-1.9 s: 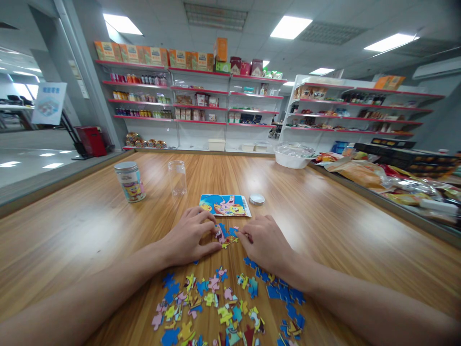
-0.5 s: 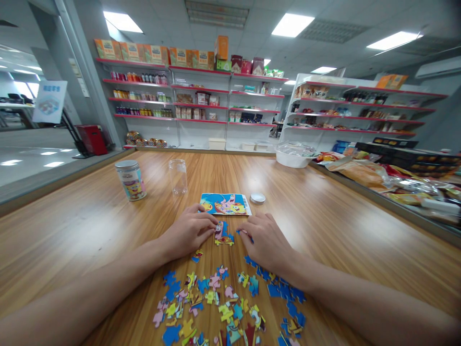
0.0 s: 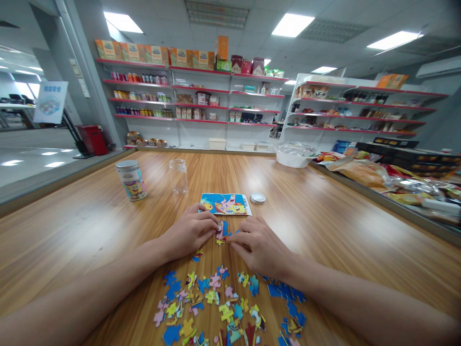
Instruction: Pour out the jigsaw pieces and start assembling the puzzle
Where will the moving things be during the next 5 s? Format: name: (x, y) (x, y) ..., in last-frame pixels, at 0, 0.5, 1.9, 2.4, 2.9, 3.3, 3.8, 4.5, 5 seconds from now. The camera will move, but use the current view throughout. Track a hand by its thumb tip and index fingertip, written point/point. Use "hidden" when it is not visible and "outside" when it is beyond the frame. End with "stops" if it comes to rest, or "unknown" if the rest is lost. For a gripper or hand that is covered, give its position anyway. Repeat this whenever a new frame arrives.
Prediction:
left hand: (217, 231)/(220, 234) (221, 238)/(221, 234) (220, 237)/(224, 237) (219, 240)/(220, 242) (227, 248)/(231, 235) (224, 243)/(231, 234) (225, 244)/(228, 234) (225, 246)/(222, 245) (213, 231)/(212, 238)
right hand: (234, 243)/(228, 246) (246, 229)/(240, 233) (239, 251)/(242, 250) (234, 239)/(235, 243) (233, 242)/(228, 243) (241, 241)/(229, 242) (239, 240)/(228, 238) (231, 247)/(225, 240) (240, 239)/(229, 237)

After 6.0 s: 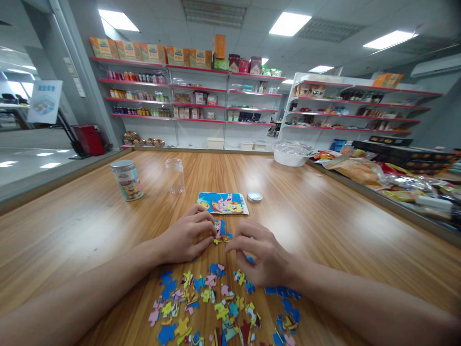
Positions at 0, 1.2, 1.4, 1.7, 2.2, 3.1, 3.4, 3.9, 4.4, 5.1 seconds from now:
yellow cartoon-face jigsaw piece: (239, 277) (236, 274) (234, 274) (235, 273) (235, 273) (238, 281) (235, 273) (230, 266) (228, 264) (224, 262)
left hand: (214, 238)/(217, 240) (209, 240)/(223, 248) (208, 239)/(224, 249) (208, 240)/(224, 249) (210, 239)/(223, 250) (207, 238)/(221, 248) (206, 238)/(222, 245) (205, 249)/(215, 251) (210, 273)/(213, 272) (214, 236)/(220, 242)
right hand: (238, 248)/(228, 252) (244, 271)/(244, 276) (244, 273)/(244, 277) (234, 269)/(224, 270) (250, 269)/(251, 279) (239, 273)/(230, 274) (241, 266)/(227, 271) (237, 263)/(237, 266) (229, 270)/(230, 262) (232, 261)/(228, 260)

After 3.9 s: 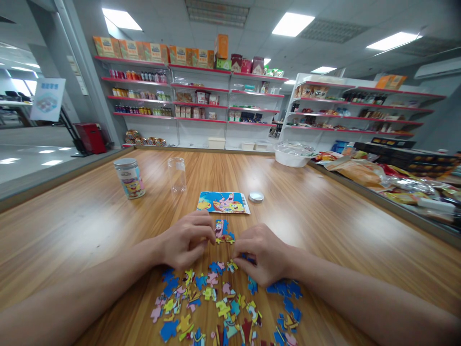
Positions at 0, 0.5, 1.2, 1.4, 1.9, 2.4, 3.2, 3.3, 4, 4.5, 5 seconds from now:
yellow cartoon-face jigsaw piece: (232, 265) (230, 263) (226, 261) (224, 256) (224, 254) (222, 248) (221, 243) stops
left hand: (207, 247)/(217, 250) (212, 271)/(215, 271) (216, 234)/(222, 241) (216, 235)/(223, 241) (217, 238)/(227, 244) (214, 237)/(226, 242) (211, 233)/(227, 239) (212, 233)/(227, 239) (211, 236)/(222, 247) stops
right hand: (239, 262)/(239, 265) (230, 269)/(232, 260) (234, 260)/(230, 259) (231, 260)/(229, 256) (230, 258)/(227, 251) (233, 252)/(223, 246) (242, 260)/(221, 255) (242, 261)/(221, 254) (241, 259)/(221, 253) (238, 252)/(224, 250) (238, 248)/(223, 243)

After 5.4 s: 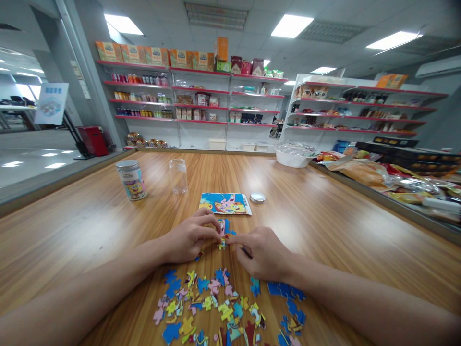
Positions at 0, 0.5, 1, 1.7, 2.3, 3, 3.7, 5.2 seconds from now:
blue and pink jigsaw piece: (223, 275) (223, 275) (223, 275) (223, 275) (223, 267) (227, 247) (226, 248) (222, 255)
left hand: (208, 235)/(225, 246) (208, 234)/(225, 246) (210, 234)/(226, 246) (213, 248)/(225, 253) (220, 267)/(219, 271) (224, 249)/(223, 251) (223, 252)/(229, 245) (214, 256)/(214, 262)
right hand: (239, 249)/(224, 242) (240, 243)/(230, 241) (240, 242)/(239, 249) (235, 276)/(225, 276) (229, 267)/(236, 272) (233, 252)/(230, 251) (230, 254)/(226, 245) (232, 255)/(228, 256)

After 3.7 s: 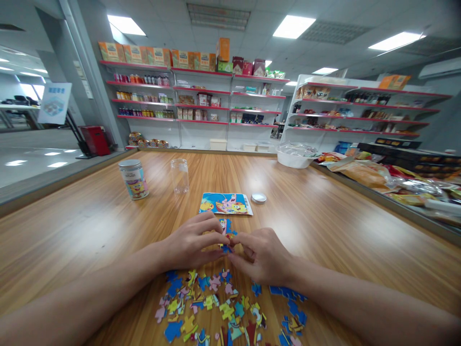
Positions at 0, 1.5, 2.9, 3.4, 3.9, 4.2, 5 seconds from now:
blue and pink jigsaw piece: (227, 248) (223, 255) (224, 263) stops
left hand: (225, 252)/(231, 244) (215, 256)/(215, 262) (219, 259)/(210, 262) (217, 258)/(221, 263) (216, 258)/(219, 264) (215, 262)/(219, 267) (220, 266)/(227, 267)
right hand: (231, 254)/(227, 245) (233, 255)/(229, 256) (244, 266)/(228, 272) (244, 265)/(228, 269) (245, 267)/(233, 271) (242, 264)/(233, 265) (233, 264)/(232, 260)

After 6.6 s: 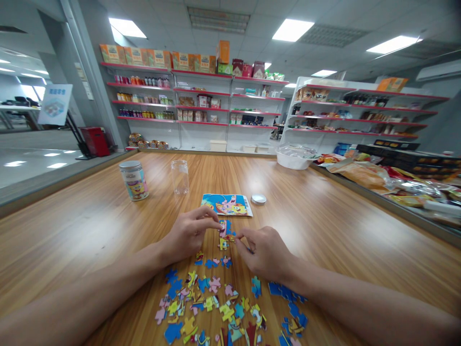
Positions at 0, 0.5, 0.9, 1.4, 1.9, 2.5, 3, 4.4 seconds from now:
blue and pink jigsaw piece: (226, 261) (226, 261) (226, 261) (226, 261) (226, 261) (224, 264) (218, 265) (217, 262)
left hand: (204, 224)/(224, 231) (201, 235)/(219, 248) (205, 238)/(225, 248) (204, 238)/(225, 248) (210, 239)/(225, 250) (216, 253)/(225, 270) (218, 253)/(217, 268) (210, 238)/(225, 249)
right hand: (238, 240)/(238, 245) (239, 241)/(237, 246) (238, 247)/(231, 246) (240, 260)/(231, 262) (246, 279)/(229, 284) (245, 248)/(233, 249) (244, 248)/(235, 248) (245, 260)/(237, 267)

